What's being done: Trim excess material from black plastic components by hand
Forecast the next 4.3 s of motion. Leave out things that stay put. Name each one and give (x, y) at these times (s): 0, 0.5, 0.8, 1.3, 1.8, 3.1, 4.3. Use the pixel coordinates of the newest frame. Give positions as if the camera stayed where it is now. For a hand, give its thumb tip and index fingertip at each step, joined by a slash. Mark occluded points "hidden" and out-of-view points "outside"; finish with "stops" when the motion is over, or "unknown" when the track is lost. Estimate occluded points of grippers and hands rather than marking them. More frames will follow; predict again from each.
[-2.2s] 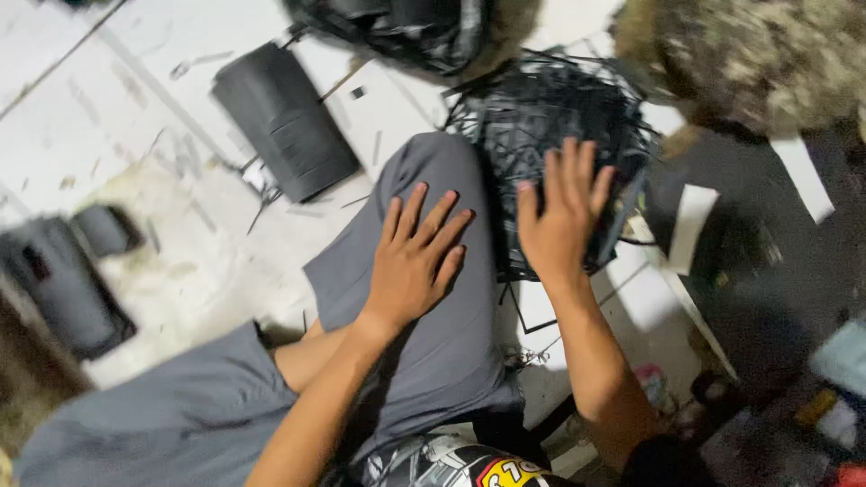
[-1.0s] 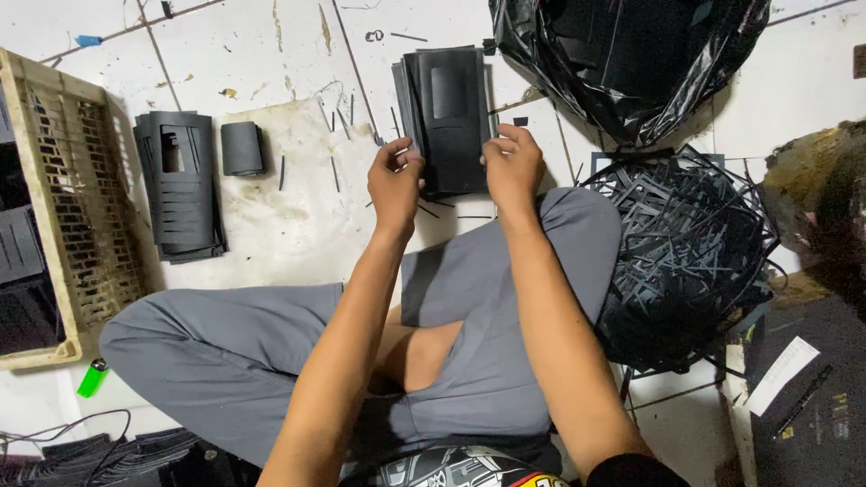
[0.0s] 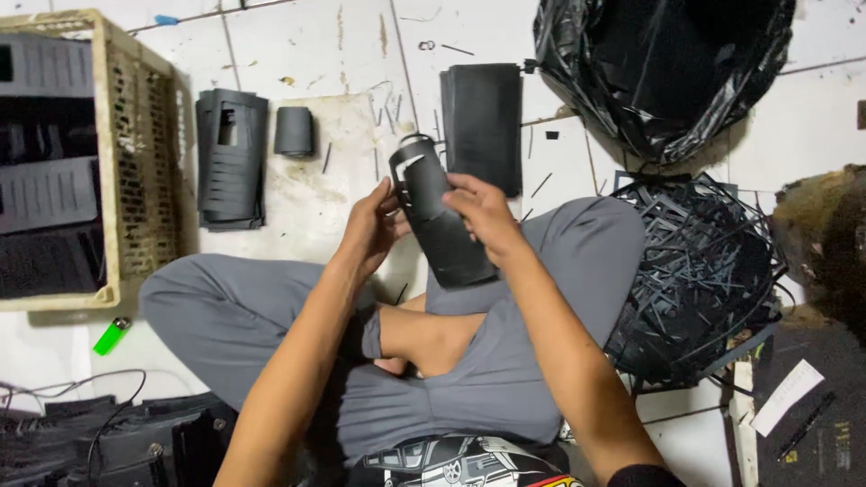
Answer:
black slotted plastic panel: (437, 216) (367, 226) (371, 236) (355, 221) (381, 239) (351, 203) (328, 198)
small black rectangular plastic cutout: hidden (378, 205) (353, 165) (319, 118) stops
long thin black plastic edge strip: hidden hidden hidden (350, 156) (413, 196) (402, 236) (379, 243)
left hand: (389, 181)/(407, 186) (353, 202)/(364, 208) (355, 203)/(363, 205) (340, 195)/(358, 191) (361, 202)/(369, 209) (372, 207)/(373, 206) (321, 191)/(322, 188)
right hand: (447, 198)/(447, 180) (367, 222)/(378, 216) (329, 178)/(343, 186) (345, 137)/(362, 153) (440, 185)/(429, 191) (402, 222)/(404, 228) (409, 245)/(412, 249)

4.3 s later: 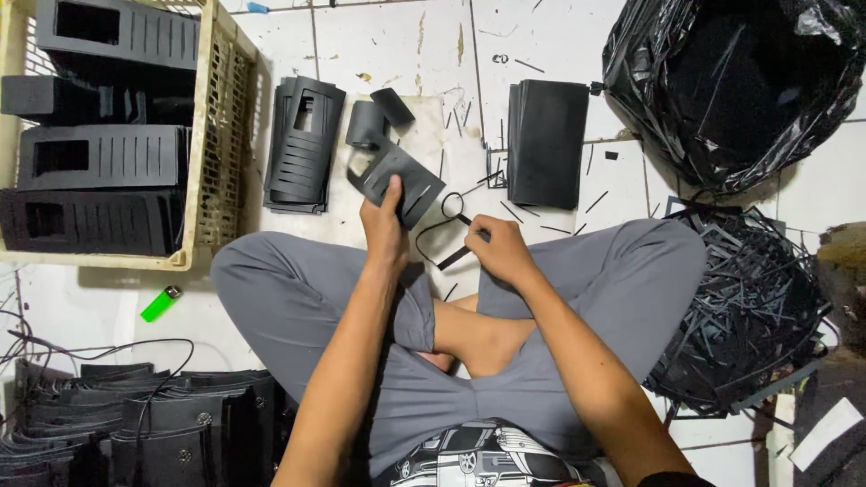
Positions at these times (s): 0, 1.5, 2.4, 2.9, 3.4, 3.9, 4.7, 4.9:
black slotted plastic panel: (401, 184) (629, 280) (458, 217) (455, 212) (451, 213) (455, 213) (455, 216) (463, 213)
long thin black plastic edge strip: (441, 234) (801, 346) hidden hidden hidden hidden hidden hidden
left hand: (392, 177)/(387, 175) (628, 285)/(621, 282) (440, 206)/(442, 212) (459, 215)/(454, 222) (447, 215)/(448, 219) (452, 219)/(448, 223) (439, 203)/(444, 207) (444, 207)/(450, 215)
right hand: (470, 239)/(472, 243) (816, 380)/(851, 380) (470, 219)/(466, 216) (460, 228)/(466, 236) (451, 228)/(462, 238) (466, 226)/(474, 241) (470, 217)/(470, 220) (475, 216)/(475, 217)

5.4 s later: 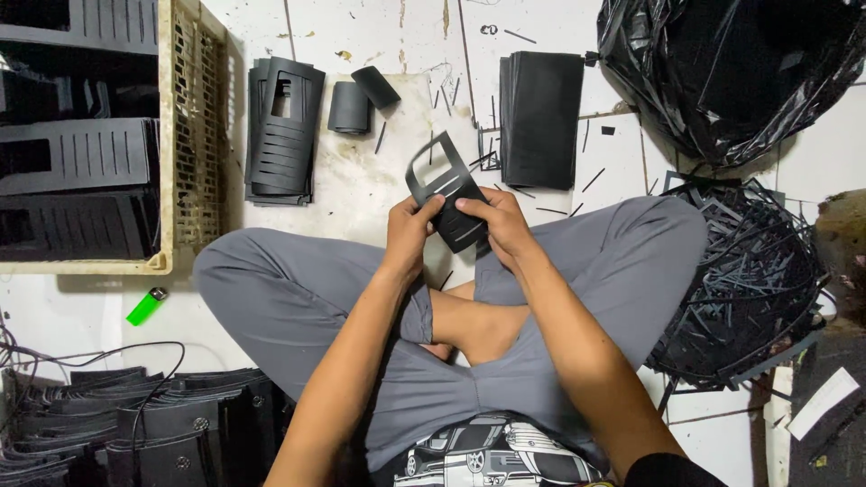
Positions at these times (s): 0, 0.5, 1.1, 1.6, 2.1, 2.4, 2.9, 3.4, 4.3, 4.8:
black slotted plastic panel: (449, 195) (454, 181) (439, 216) (442, 225) (450, 211) (451, 195) (437, 187) (454, 187) (443, 191) (445, 201)
left hand: (443, 199)/(443, 206) (431, 187)/(438, 187) (431, 192)/(443, 193) (449, 211)/(446, 211) (451, 211)/(449, 208) (443, 203)/(438, 201) (419, 183)/(426, 176) (435, 187)/(416, 164) (449, 203)/(449, 201) (442, 199)/(444, 199)
right hand: (457, 202)/(458, 201) (462, 199)/(461, 197) (455, 202)/(450, 196) (457, 213)/(454, 210) (462, 207)/(456, 208) (480, 200)/(474, 203) (481, 184)/(469, 189) (473, 195)/(467, 193) (460, 202)/(459, 201) (451, 206)/(452, 205)

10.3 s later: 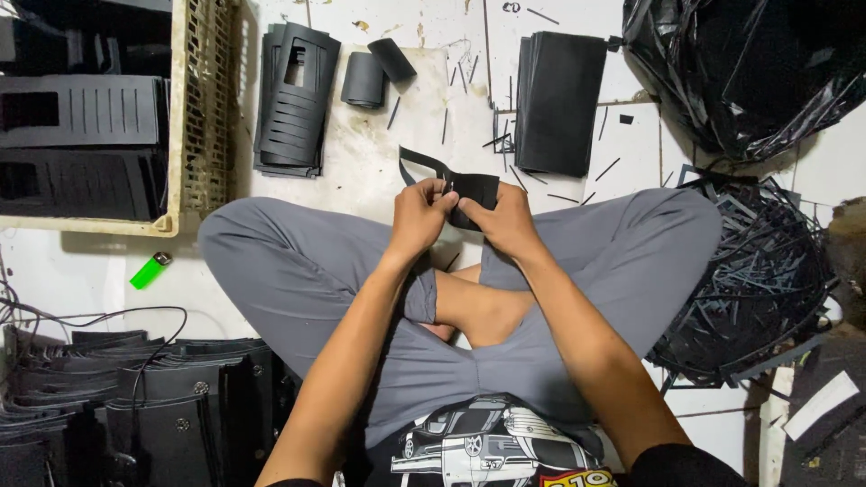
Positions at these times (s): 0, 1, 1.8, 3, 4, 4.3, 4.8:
left hand: (453, 197)/(451, 196) (450, 191)/(446, 194) (454, 187)/(454, 195) (453, 194)/(453, 197) (431, 188)/(436, 191) (422, 191)/(425, 199) (458, 190)/(457, 180)
right hand: (465, 202)/(468, 204) (469, 191)/(471, 201) (462, 189)/(461, 195) (463, 188)/(467, 185) (469, 193)/(471, 186) (483, 183)/(483, 173) (477, 187)/(479, 173)

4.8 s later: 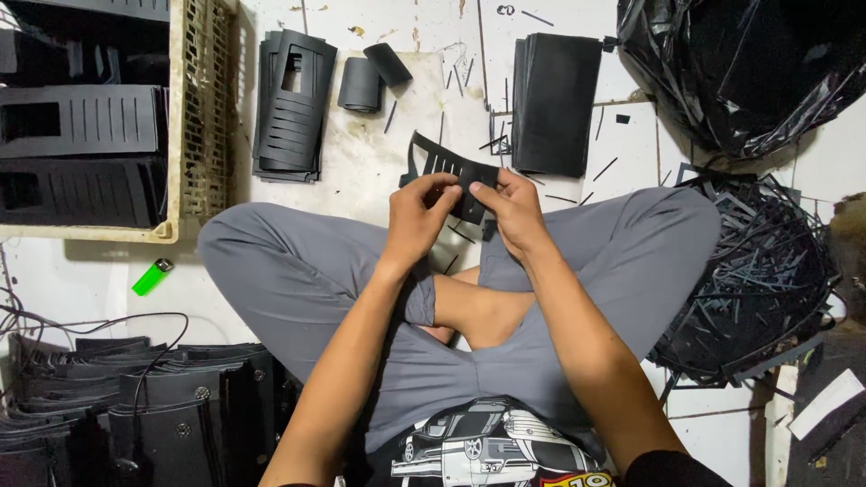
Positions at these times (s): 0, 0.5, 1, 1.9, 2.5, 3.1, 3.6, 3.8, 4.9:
left hand: (456, 193)/(455, 183) (449, 193)/(452, 191) (447, 191)/(447, 190) (449, 197)/(452, 198) (444, 191)/(449, 193) (451, 190)/(453, 187) (467, 192)/(468, 194) (469, 208)/(469, 210) (422, 178)/(430, 158)
right hand: (476, 189)/(478, 176) (459, 202)/(461, 188) (457, 210)/(460, 197) (461, 202)/(462, 207) (459, 199)/(459, 201) (464, 195)/(461, 195) (476, 186)/(472, 189) (490, 175)/(487, 178) (478, 198)/(469, 180)

